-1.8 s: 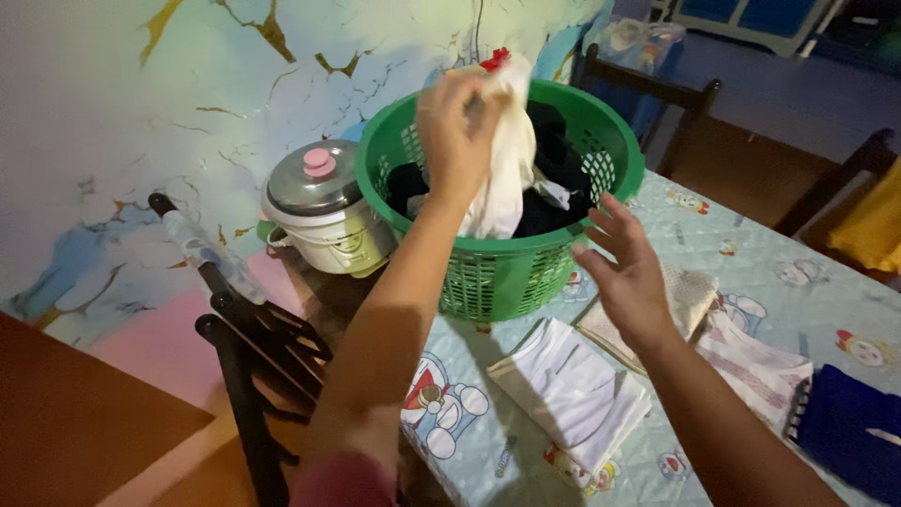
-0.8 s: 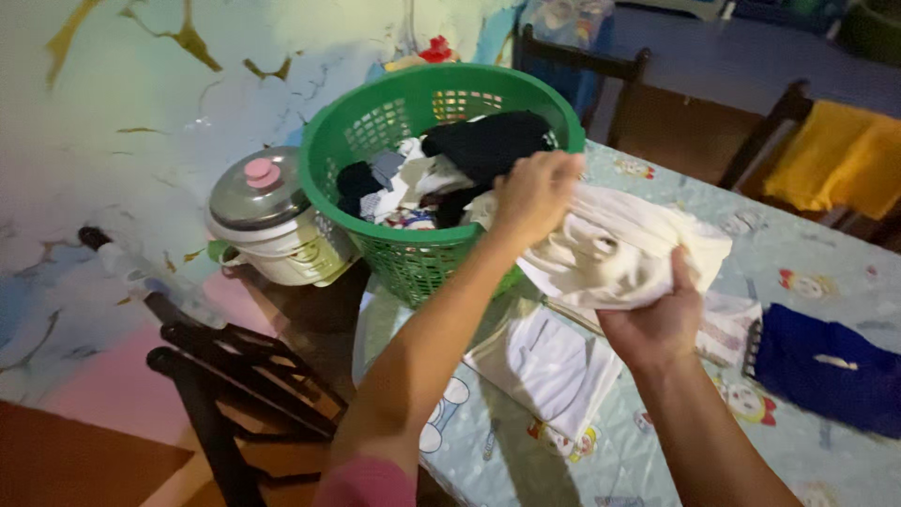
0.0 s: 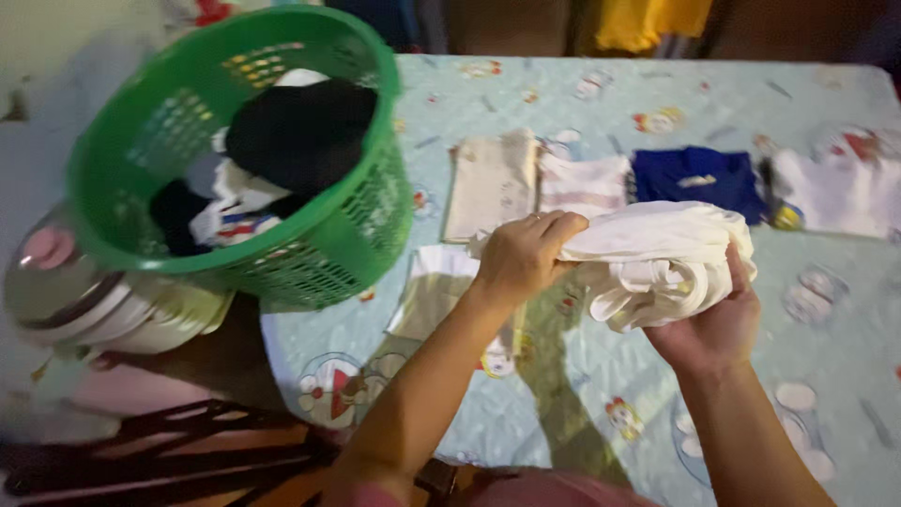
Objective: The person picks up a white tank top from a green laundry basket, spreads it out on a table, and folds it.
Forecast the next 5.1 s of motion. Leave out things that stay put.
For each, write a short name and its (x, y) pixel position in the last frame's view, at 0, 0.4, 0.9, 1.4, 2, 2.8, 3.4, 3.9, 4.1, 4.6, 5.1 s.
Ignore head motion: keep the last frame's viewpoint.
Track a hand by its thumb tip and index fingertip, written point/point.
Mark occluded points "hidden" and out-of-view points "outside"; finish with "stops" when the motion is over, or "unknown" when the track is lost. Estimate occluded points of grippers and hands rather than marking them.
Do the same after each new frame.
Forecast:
white tank top: (655, 261) (771, 329) (783, 384) (801, 354) (785, 351) (783, 354) (803, 357) (844, 365) (861, 374) (842, 408) (830, 391)
left hand: (584, 264)/(581, 227) (680, 292)/(675, 278) (660, 270)/(658, 283) (698, 299)/(705, 272) (735, 385)/(729, 342) (639, 376)/(626, 363) (675, 379)/(666, 372) (829, 409)/(840, 400) (782, 390)/(762, 365) (678, 349)/(704, 319) (722, 351)/(727, 337)
right hand: (732, 240)/(680, 209) (856, 312)/(781, 287) outside/(899, 405) outside (771, 426)/(789, 372) (789, 434)/(780, 394) (788, 466)/(768, 450) (790, 430)/(766, 430) (868, 400)/(826, 396) outside outside

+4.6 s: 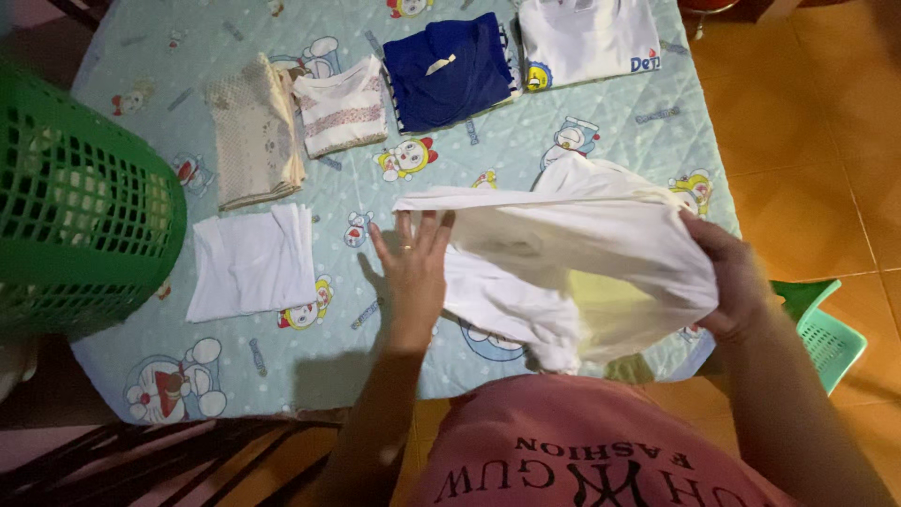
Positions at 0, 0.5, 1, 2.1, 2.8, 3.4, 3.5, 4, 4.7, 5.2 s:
white tank top: (570, 261) (570, 244) (560, 239) (546, 255) (538, 268) (534, 246) (533, 245) (521, 277) (508, 269) (562, 245)
left hand: (432, 251)/(447, 213) (466, 241)/(469, 225) (522, 261)/(516, 240) (399, 223)/(406, 217) (517, 258)/(516, 251) (397, 186)/(396, 186) (365, 190)/(366, 193) (381, 254)/(381, 258) (504, 298)/(512, 283) (498, 321)/(478, 338)
right hand: (688, 217)/(644, 219) (685, 177)/(677, 171) (562, 268)/(571, 239) (686, 184)/(685, 186) (572, 269)/(567, 246) (678, 250)/(675, 245) (705, 243)/(703, 247) (632, 300)/(639, 302) (550, 240)/(551, 231) (651, 121)/(645, 129)

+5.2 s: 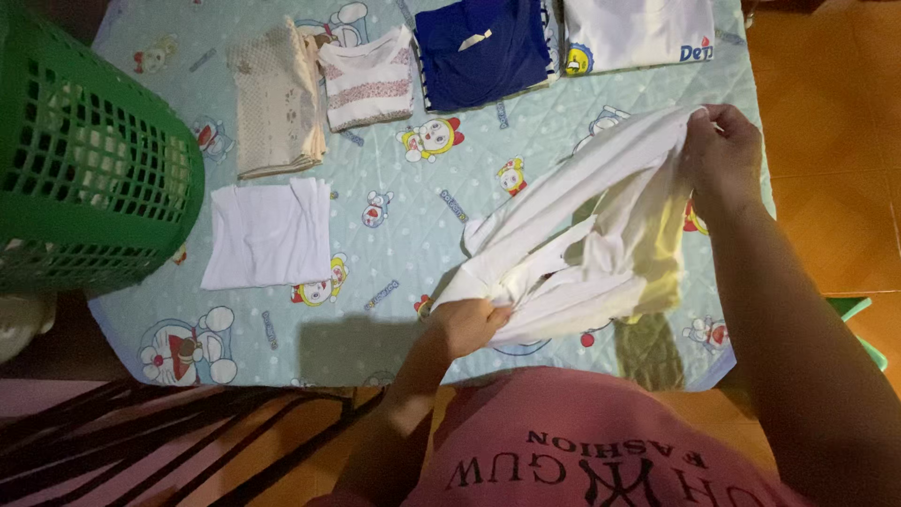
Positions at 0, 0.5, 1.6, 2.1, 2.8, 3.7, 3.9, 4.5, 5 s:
white tank top: (584, 239) (574, 242) (565, 268) (576, 290) (565, 253) (562, 272) (577, 258) (582, 244) (578, 237)
left hand: (510, 311)/(488, 326) (545, 304)/(537, 301) (609, 203)/(606, 199) (627, 222)/(620, 183) (508, 158)/(509, 174) (599, 202)/(572, 195) (610, 209)/(579, 198) (585, 290)/(579, 269) (451, 234)/(445, 223)
right hand: (695, 115)/(686, 123) (647, 169)/(665, 138) (602, 252)/(596, 231) (638, 237)/(659, 154) (828, 161)/(813, 153) (619, 246)/(612, 219) (573, 269)/(565, 276) (683, 169)/(648, 217) (718, 165)/(719, 187)

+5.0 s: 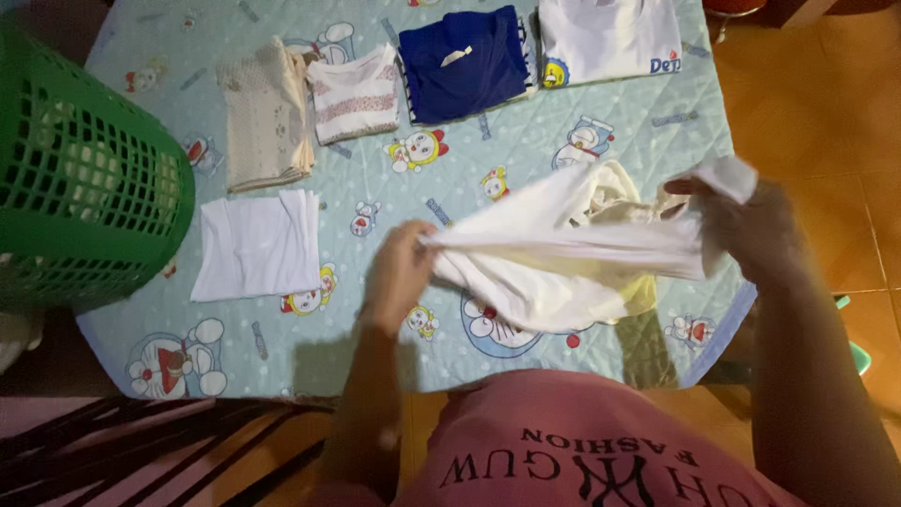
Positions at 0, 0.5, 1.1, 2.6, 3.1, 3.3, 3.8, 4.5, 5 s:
white tank top: (563, 246) (550, 246) (539, 238) (487, 281) (479, 275) (489, 282) (455, 261) (445, 220) (440, 263)
left hand: (440, 248)/(434, 237) (425, 237)/(408, 213) (490, 290)/(476, 302) (340, 305)/(356, 280) (361, 328)/(352, 302) (390, 335)/(398, 334) (312, 253)/(324, 220) (236, 180)/(235, 163) (204, 129)/(224, 118)
right hand: (691, 175)/(694, 195) (673, 191)/(706, 157) (560, 252)/(556, 240) (623, 252)/(604, 265) (573, 313)/(573, 313) (551, 340)/(573, 330) (683, 231)/(656, 228) (580, 247)/(637, 147) (583, 242)/(610, 166)

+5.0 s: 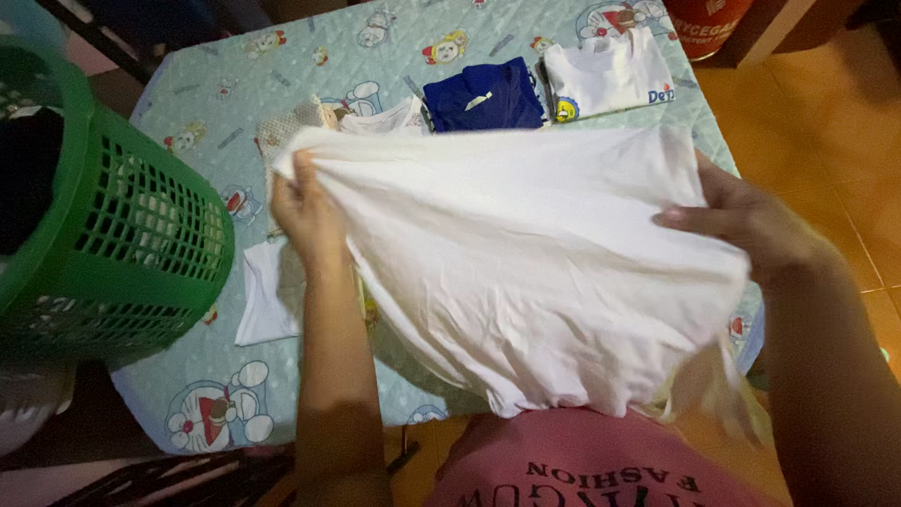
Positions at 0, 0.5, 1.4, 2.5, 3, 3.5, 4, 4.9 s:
white tank top: (528, 253) (504, 240) (500, 243) (509, 248) (502, 242) (495, 246) (489, 244) (502, 262)
left hand: (299, 156)/(311, 147) (352, 145)/(353, 156) (492, 330)/(483, 337) (335, 278)/(343, 279) (392, 309)/(371, 319) (340, 308)/(350, 316) (319, 286)/(319, 293) (380, 341)/(374, 336)
right hand: (663, 217)/(667, 155) (618, 146)/(616, 121) (592, 333)/(610, 310) (723, 277)/(719, 253) (566, 291)/(571, 311) (613, 235)/(608, 259) (625, 201)/(624, 206) (612, 367)/(604, 355)

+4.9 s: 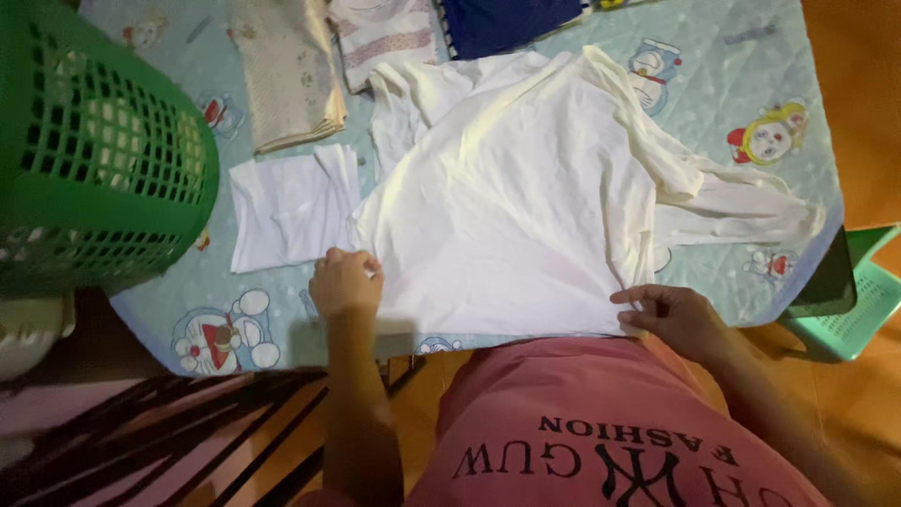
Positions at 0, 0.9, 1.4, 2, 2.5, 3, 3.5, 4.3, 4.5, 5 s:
white tank top: (514, 197) (531, 199) (559, 182) (593, 172) (626, 166) (595, 167) (607, 169) (610, 169) (618, 167) (624, 165)
left hand: (378, 279)/(372, 273) (716, 194)/(718, 186) (840, 110)/(837, 96) (862, 92)/(890, 67) (743, 203)/(735, 196) (680, 252)/(685, 228) (684, 220)/(679, 209) (727, 259)/(719, 254) (755, 235)/(735, 233) (847, 92)/(842, 88)
right hand: (625, 315)/(617, 300) (784, 252)/(779, 241) (783, 257)/(776, 247) (806, 248)/(789, 242) (836, 167)/(832, 152) (762, 166)/(773, 150) (856, 160)/(851, 154) (887, 203)/(887, 192) (874, 209)/(872, 195) (880, 149)/(874, 138)

